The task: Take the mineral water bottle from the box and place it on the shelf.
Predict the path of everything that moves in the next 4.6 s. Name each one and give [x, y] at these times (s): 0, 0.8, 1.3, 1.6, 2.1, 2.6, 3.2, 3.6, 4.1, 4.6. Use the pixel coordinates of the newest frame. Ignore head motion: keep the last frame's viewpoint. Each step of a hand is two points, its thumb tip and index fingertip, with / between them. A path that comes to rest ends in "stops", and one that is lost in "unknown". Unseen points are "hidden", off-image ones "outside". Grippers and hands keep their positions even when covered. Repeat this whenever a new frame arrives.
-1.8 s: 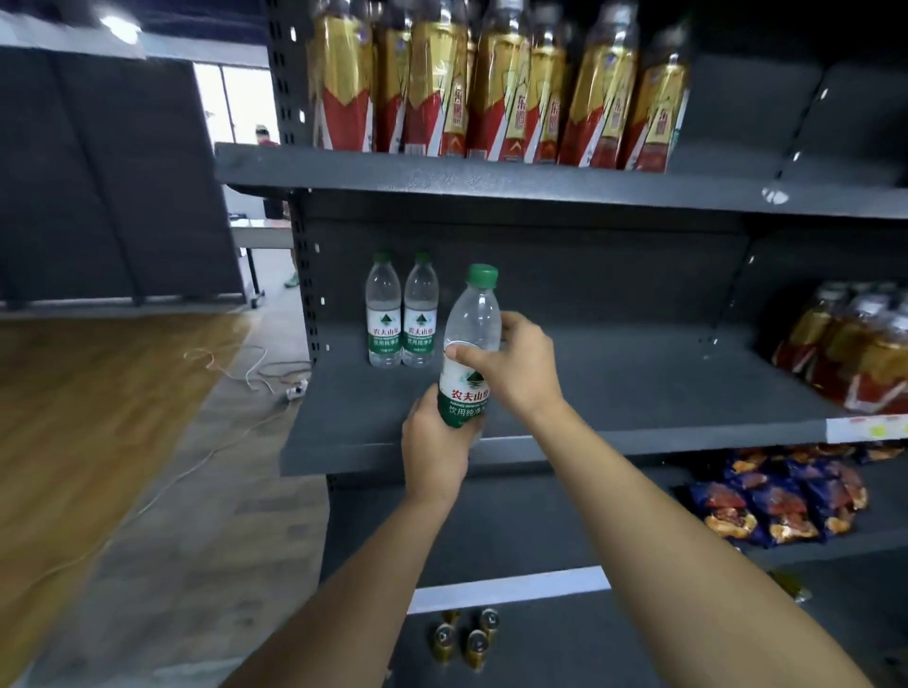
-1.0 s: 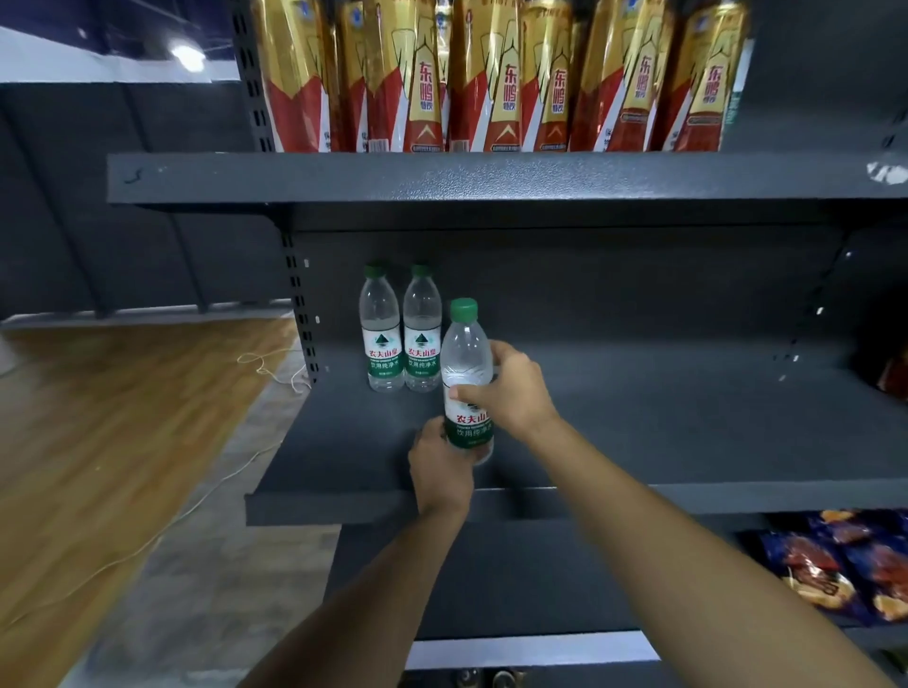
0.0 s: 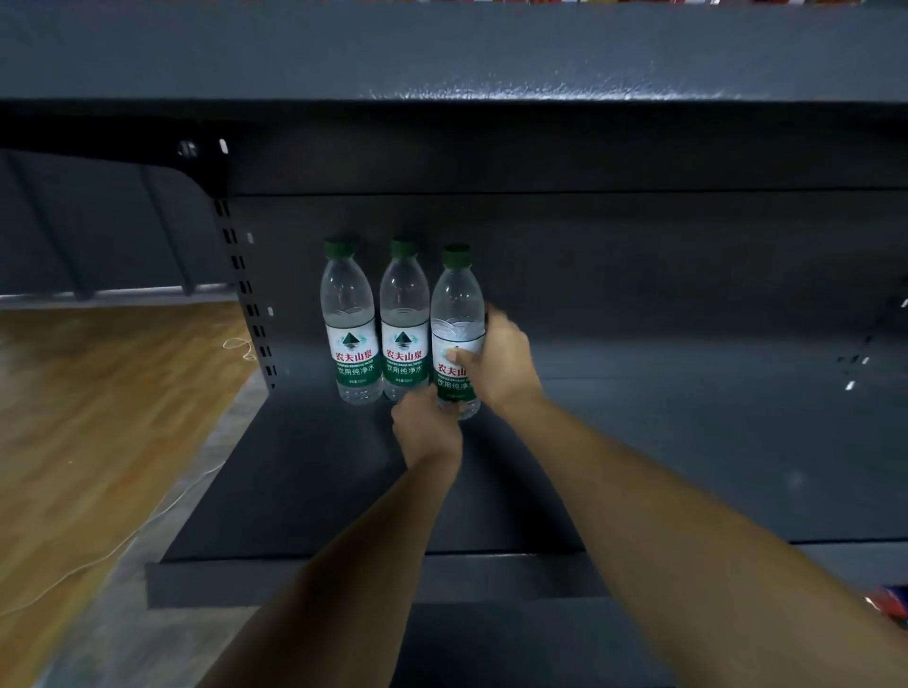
left hand: [455, 401]/[448, 403] [452, 385]/[450, 390] [471, 399]/[459, 396] [422, 442]/[424, 420] outside outside outside outside outside outside
right hand: [448, 355]/[469, 322] [451, 337]/[477, 300] [449, 336]/[475, 311] [426, 362]/[454, 351] [392, 634]/[398, 617] outside outside outside outside outside

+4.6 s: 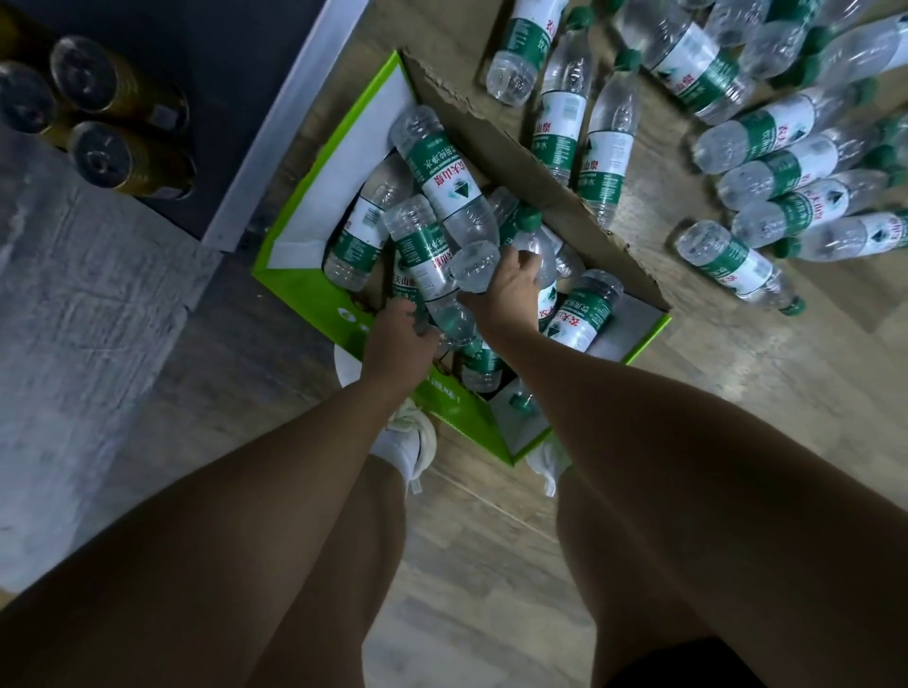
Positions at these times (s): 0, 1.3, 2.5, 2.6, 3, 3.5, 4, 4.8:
clear water bottle with green cap: [485, 291] [492, 301] [501, 269] [502, 274] [540, 293] [637, 228] hidden hidden
left hand: [434, 326]/[418, 308] [480, 376]/[449, 324] [537, 268]/[479, 242] [537, 285]/[481, 256] [575, 330]/[515, 294] [612, 381]/[542, 313] unknown
right hand: [459, 295]/[501, 255] [508, 341]/[495, 233] [535, 300]/[519, 297] [536, 244]/[521, 252] [506, 229]/[527, 220] [649, 129]/[630, 122] unknown

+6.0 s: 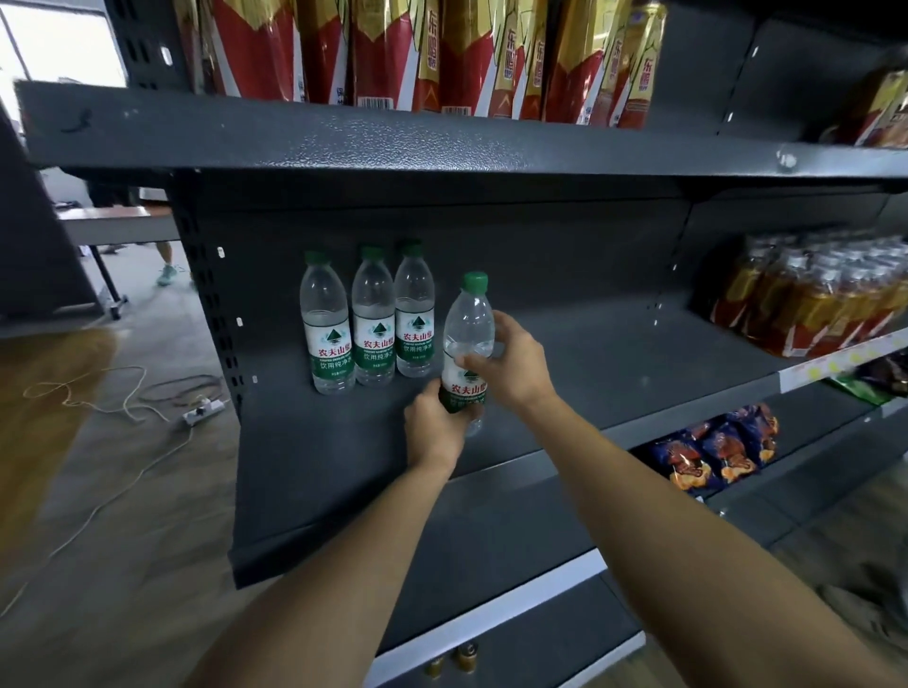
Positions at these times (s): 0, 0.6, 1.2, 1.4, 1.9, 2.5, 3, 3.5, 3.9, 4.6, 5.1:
clear water bottle with green cap: [467, 352] [464, 337] [448, 318] [445, 316] [441, 310] [441, 309] [441, 309] [441, 309] hidden hidden hidden
left hand: [483, 404]/[461, 392] [489, 392]/[474, 379] [466, 362]/[452, 365] [464, 358]/[455, 368] [455, 349]/[446, 357] [467, 362]/[458, 360] [496, 488]/[485, 477] outside outside outside outside
right hand: [458, 358]/[473, 318] [477, 340]/[484, 306] [453, 320]/[462, 299] [449, 315]/[461, 284] [445, 305]/[460, 274] [478, 344]/[488, 340] [520, 477]/[510, 444] outside/[525, 684] outside outside outside

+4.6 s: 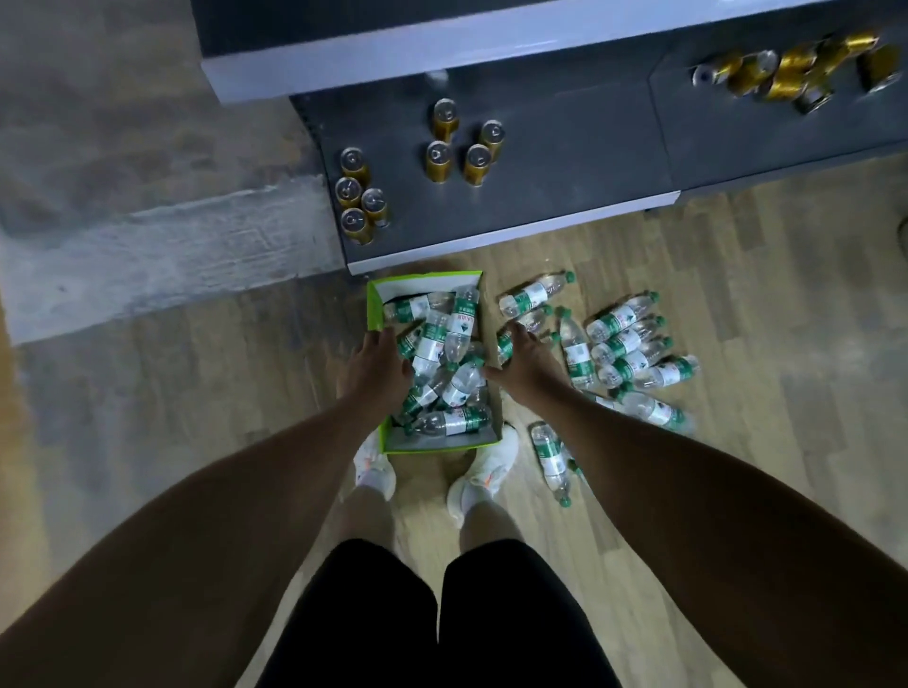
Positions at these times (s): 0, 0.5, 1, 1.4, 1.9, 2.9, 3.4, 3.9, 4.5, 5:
clear water bottle with green cap: [430, 345] [430, 345] [430, 345] [432, 343] [430, 362] [471, 373] [504, 324] [548, 172] outside hidden
left hand: [406, 363]/[389, 330] [410, 363]/[398, 347] [404, 353]/[402, 332] [404, 350]/[406, 330] [410, 366]/[427, 328] [455, 414]/[442, 377] [521, 386]/[494, 361] [573, 297]/[514, 255] outside unknown
right hand: [481, 369]/[508, 327] [442, 361]/[462, 332] [420, 365]/[440, 352] [410, 358]/[435, 355] [435, 385]/[442, 357] [462, 355]/[484, 366] [488, 312]/[513, 302] [532, 171]/[576, 152] unknown

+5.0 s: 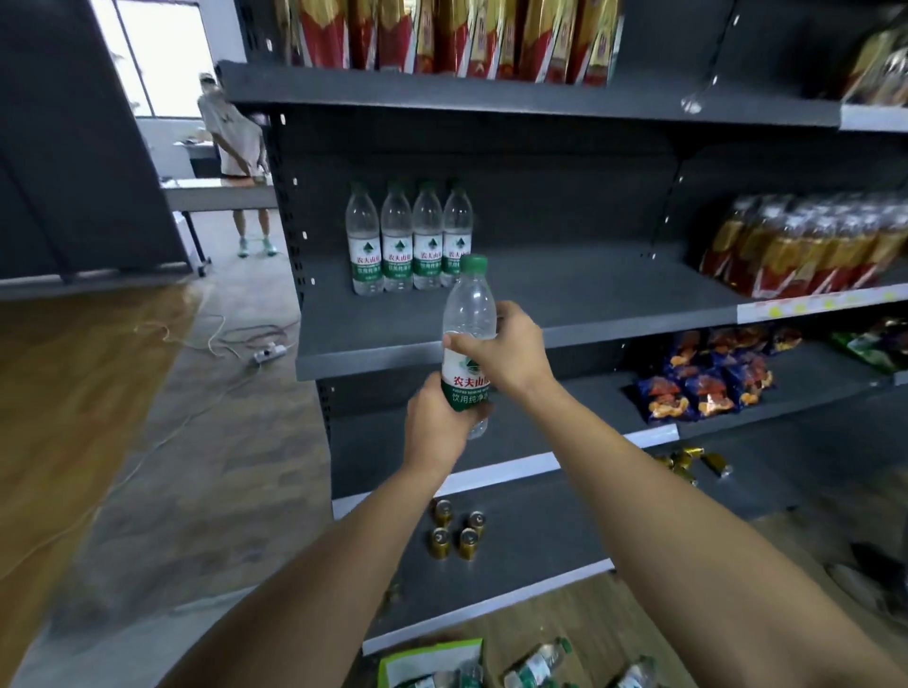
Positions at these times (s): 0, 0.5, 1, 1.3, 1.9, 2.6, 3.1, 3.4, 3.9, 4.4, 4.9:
clear water bottle with green cap: [468, 348] [507, 254] [527, 245] [527, 249] [519, 254] [505, 248] [498, 242] [495, 239] [489, 234] stops
left hand: [494, 404]/[466, 384] [532, 301]/[506, 294] [546, 287]/[527, 275] [538, 291]/[522, 279] [523, 295]/[498, 281] [507, 290]/[494, 282] [499, 283]/[490, 276] [496, 278]/[491, 271] [487, 270]/[480, 270] [481, 268]/[479, 271] [483, 267]/[472, 261]
right hand: [445, 337]/[476, 315] [494, 252]/[516, 222] [521, 248]/[535, 220] [521, 252]/[536, 223] [510, 254]/[526, 230] [504, 262]/[513, 241] [495, 257]/[503, 235] [491, 253]/[500, 235] [484, 247]/[493, 239] [482, 245]/[492, 233] [487, 250]/[498, 248]

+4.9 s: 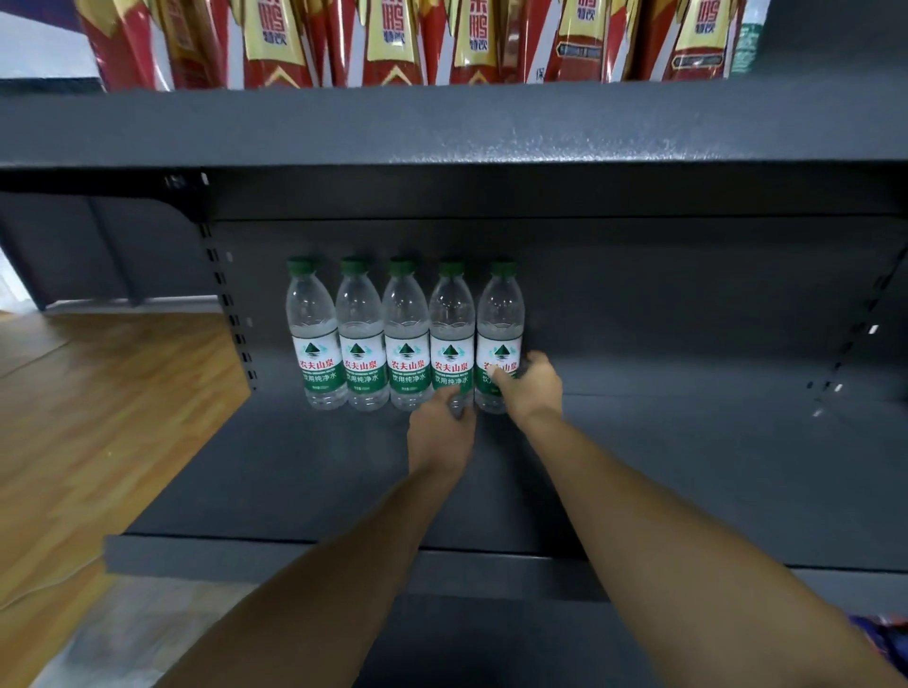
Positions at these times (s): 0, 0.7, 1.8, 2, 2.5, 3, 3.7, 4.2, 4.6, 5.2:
left hand: [469, 403]/[459, 386] [330, 485]/[330, 445] outside outside outside outside outside outside outside outside
right hand: [489, 368]/[516, 363] [381, 466]/[442, 438] outside outside outside outside outside outside outside outside

